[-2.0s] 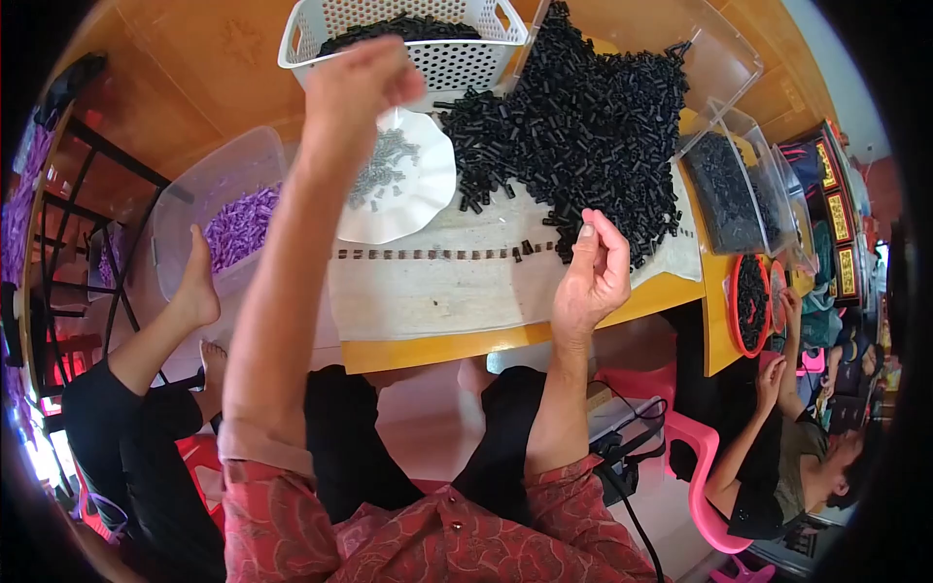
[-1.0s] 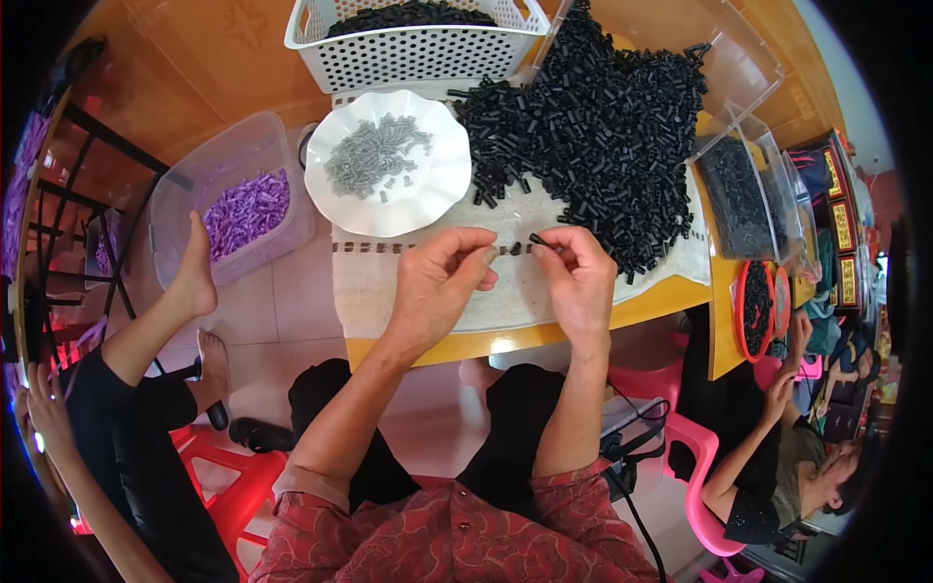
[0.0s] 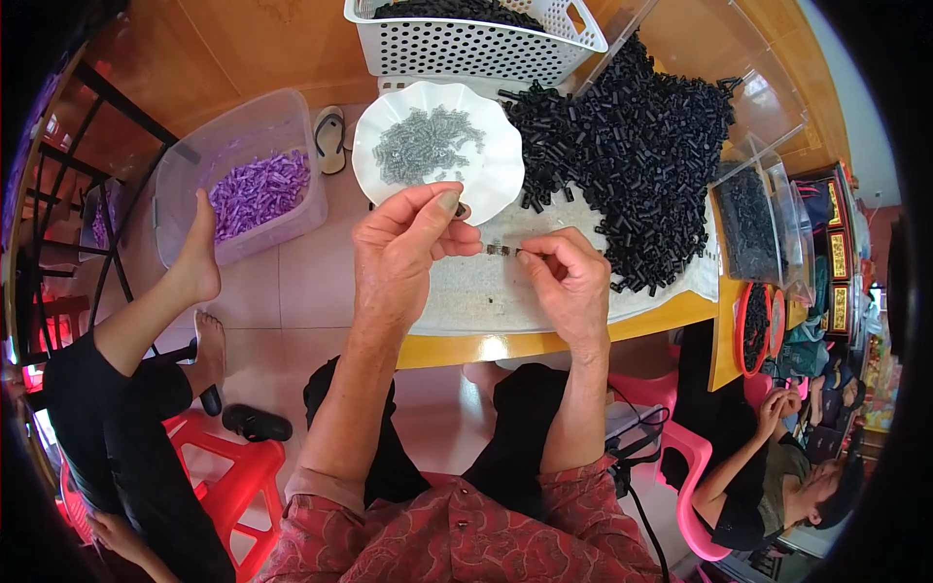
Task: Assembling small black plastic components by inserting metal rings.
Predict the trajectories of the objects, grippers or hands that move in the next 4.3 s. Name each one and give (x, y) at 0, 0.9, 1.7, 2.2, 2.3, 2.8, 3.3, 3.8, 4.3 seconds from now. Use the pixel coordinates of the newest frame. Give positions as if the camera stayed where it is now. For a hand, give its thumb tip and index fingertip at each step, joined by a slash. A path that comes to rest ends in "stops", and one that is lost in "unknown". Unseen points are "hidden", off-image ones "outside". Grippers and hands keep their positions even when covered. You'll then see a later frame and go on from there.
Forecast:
small black plastic clip half: (462, 211) (510, 237) (522, 252) (521, 254) (521, 253) (523, 254) (506, 238) (511, 241) (521, 245)
left hand: (443, 198)/(458, 187) (492, 225)/(506, 214) (510, 242)/(523, 232) (508, 237)/(523, 234) (506, 235)/(521, 234) (505, 240)/(519, 235) (490, 228)/(507, 223) (498, 236)/(510, 220) (510, 247)/(521, 225)
right hand: (528, 256)/(529, 247) (528, 258)/(534, 251) (531, 265)/(538, 267) (532, 267)/(536, 272) (533, 265)/(536, 272) (531, 262)/(534, 269) (572, 238)/(571, 257) (564, 259)/(569, 251) (560, 260)/(563, 255)

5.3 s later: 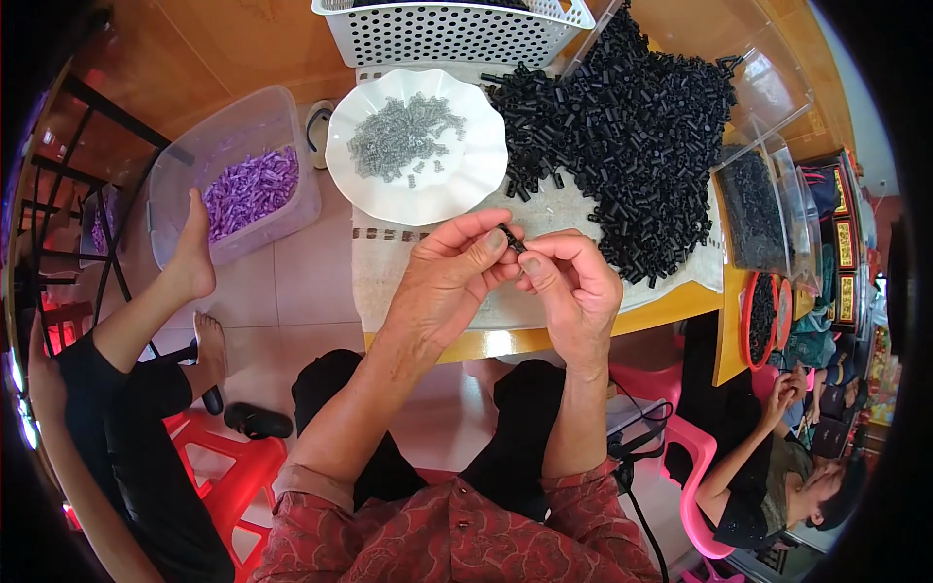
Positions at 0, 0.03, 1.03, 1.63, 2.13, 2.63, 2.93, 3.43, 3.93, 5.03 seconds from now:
small black plastic clip half: (506, 233) (506, 233) (507, 236) (512, 244) (514, 248) (524, 250) (521, 253) (527, 243) hidden hidden
left hand: (491, 237)/(503, 212) (491, 237)/(503, 211) (493, 243)/(506, 217) (500, 249)/(511, 224) (504, 244)/(513, 201) (521, 285)/(528, 223) (521, 289)/(524, 228) (522, 271)/(529, 217) (459, 193)/(469, 168) (386, 183)/(398, 165)
right hand: (528, 258)/(529, 250) (528, 258)/(530, 251) (517, 259)/(527, 253) (512, 264)/(529, 256) (503, 266)/(522, 224) (517, 265)/(537, 239) (514, 266)/(536, 244) (520, 261)/(539, 232) (539, 240)/(552, 213) (554, 223)/(557, 209)

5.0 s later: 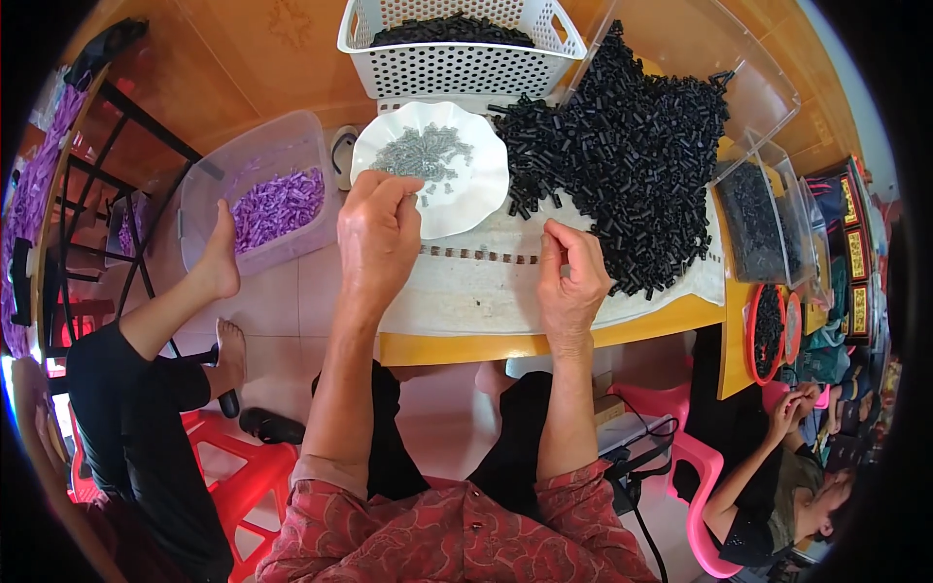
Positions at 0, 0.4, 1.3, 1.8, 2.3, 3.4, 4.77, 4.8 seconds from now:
bunch of metal spring rings: (436, 150) (436, 150) (475, 198) (478, 227) (442, 204) stops
small black plastic clip half: hidden hidden hidden hidden hidden (516, 230) (477, 235) (479, 235)
left hand: (404, 202)/(414, 186) (412, 194)/(424, 176) (447, 196)/(480, 180) (450, 218)/(488, 212) (432, 193)/(456, 172) (487, 253)/(496, 237) (459, 224)/(479, 218) (461, 225)/(480, 219)
right hand: (554, 239)/(555, 226) (539, 239)/(539, 226) (547, 239)/(547, 228) (546, 240)/(545, 230) (523, 258)/(522, 249) (529, 240)/(528, 229) (515, 260)/(519, 255) (516, 260)/(519, 255)

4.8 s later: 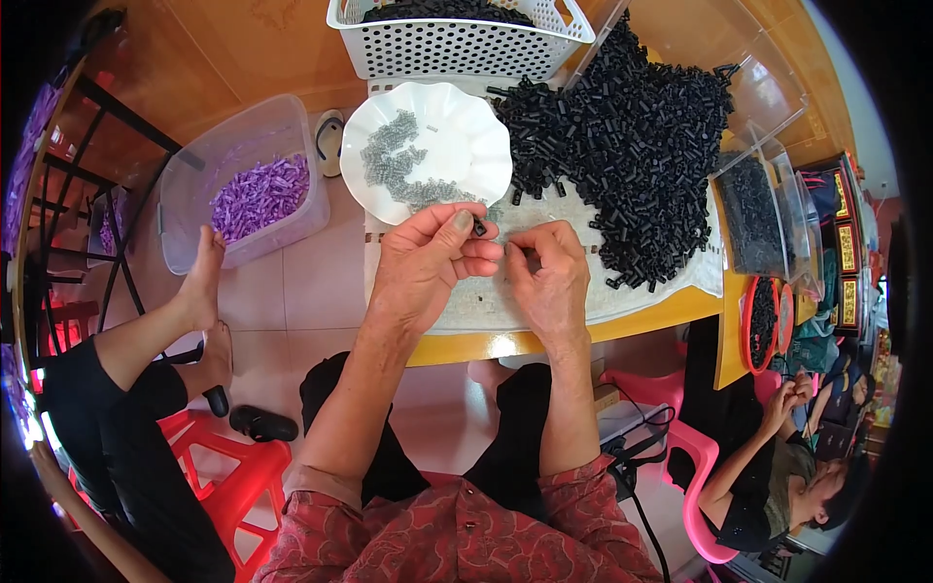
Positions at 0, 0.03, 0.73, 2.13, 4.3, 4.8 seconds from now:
tiny metal spring ring: hidden hidden (532, 234) (503, 246) hidden hidden
handful of black plastic pieces: hidden hidden hidden (615, 249) (593, 239) (589, 240)
left hand: (459, 215)/(479, 208) (460, 216)/(481, 209) (449, 211)/(470, 201) (476, 231)/(490, 212) unknown
right hand: (515, 251)/(519, 246) (516, 251)/(520, 246) (535, 241)/(542, 238) (511, 253)/(518, 248) (627, 249)/(635, 211) (592, 254)/(584, 218)

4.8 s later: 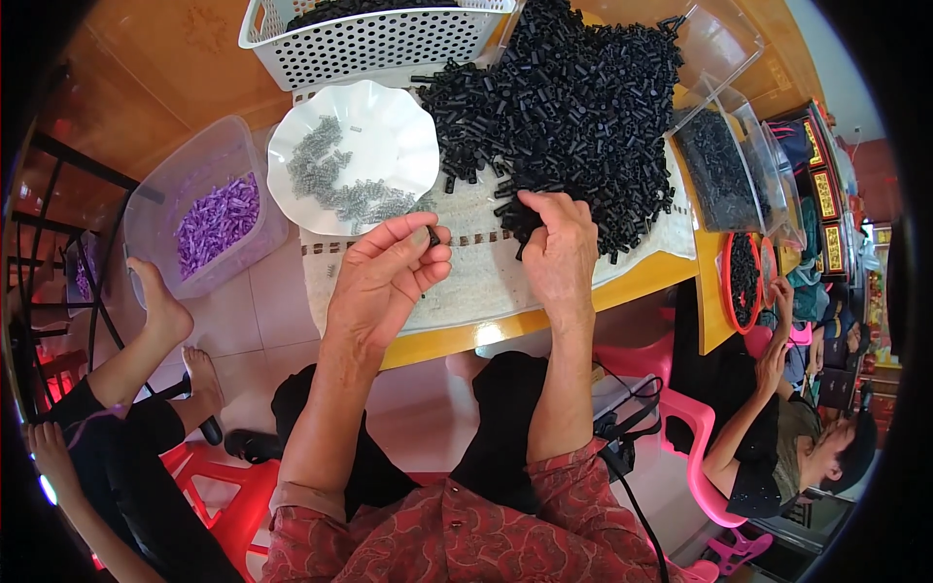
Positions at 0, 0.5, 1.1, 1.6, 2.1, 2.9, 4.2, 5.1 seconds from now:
handful of black plastic pieces: (518, 220) (484, 210) stops
small black plastic clip half: hidden hidden (482, 238) (482, 235) (473, 229) (482, 231) (449, 241) (449, 239)
right hand: (543, 232)/(529, 196) (533, 220)/(528, 199) (499, 246)/(491, 229) (500, 242)/(494, 231) (478, 244)/(483, 227) (488, 240)/(481, 214) (457, 256)/(458, 239) (455, 253)/(465, 242)

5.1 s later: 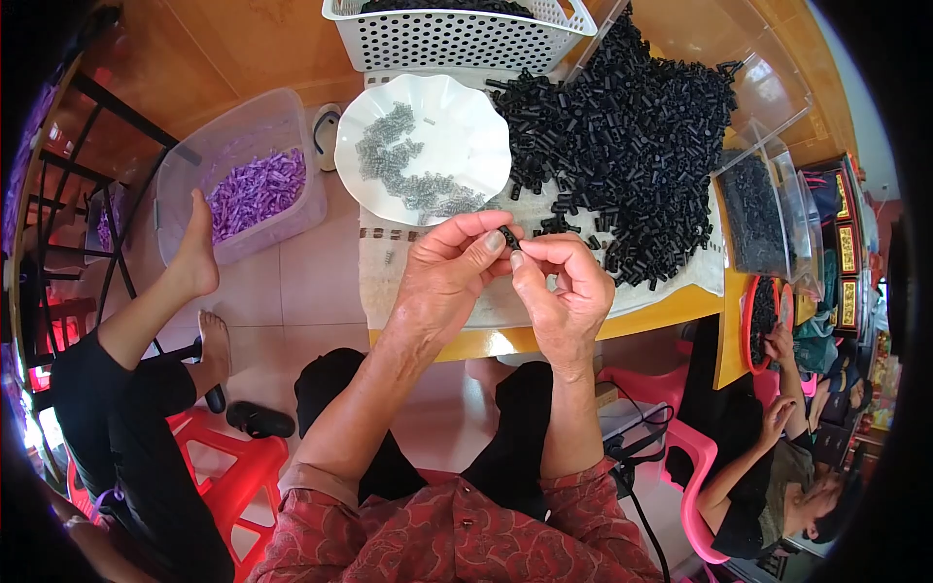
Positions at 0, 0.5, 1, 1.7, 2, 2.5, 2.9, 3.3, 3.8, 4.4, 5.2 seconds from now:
small black plastic clip half: (506, 233) (502, 232) (502, 233) (503, 241) (504, 243) (505, 254) (511, 256) (512, 259) (511, 257) hidden hidden
left hand: (492, 239)/(505, 215) (487, 236)/(500, 213) (487, 236)/(498, 214) (488, 235)/(498, 217) (491, 238)/(504, 219) (493, 245)/(504, 215) (502, 253)/(512, 217) (514, 292)/(517, 230) (512, 287)/(518, 229) (467, 181)/(469, 161) (465, 174)/(464, 164)
right hand: (516, 258)/(528, 249) (512, 258)/(526, 248) (510, 255)/(522, 252) (503, 260)/(521, 248) (502, 264)/(526, 248) (495, 275)/(518, 226) (500, 276)/(518, 236) (508, 276)/(526, 242) (505, 269)/(521, 242) (596, 230)/(604, 217) (547, 250)/(552, 234)

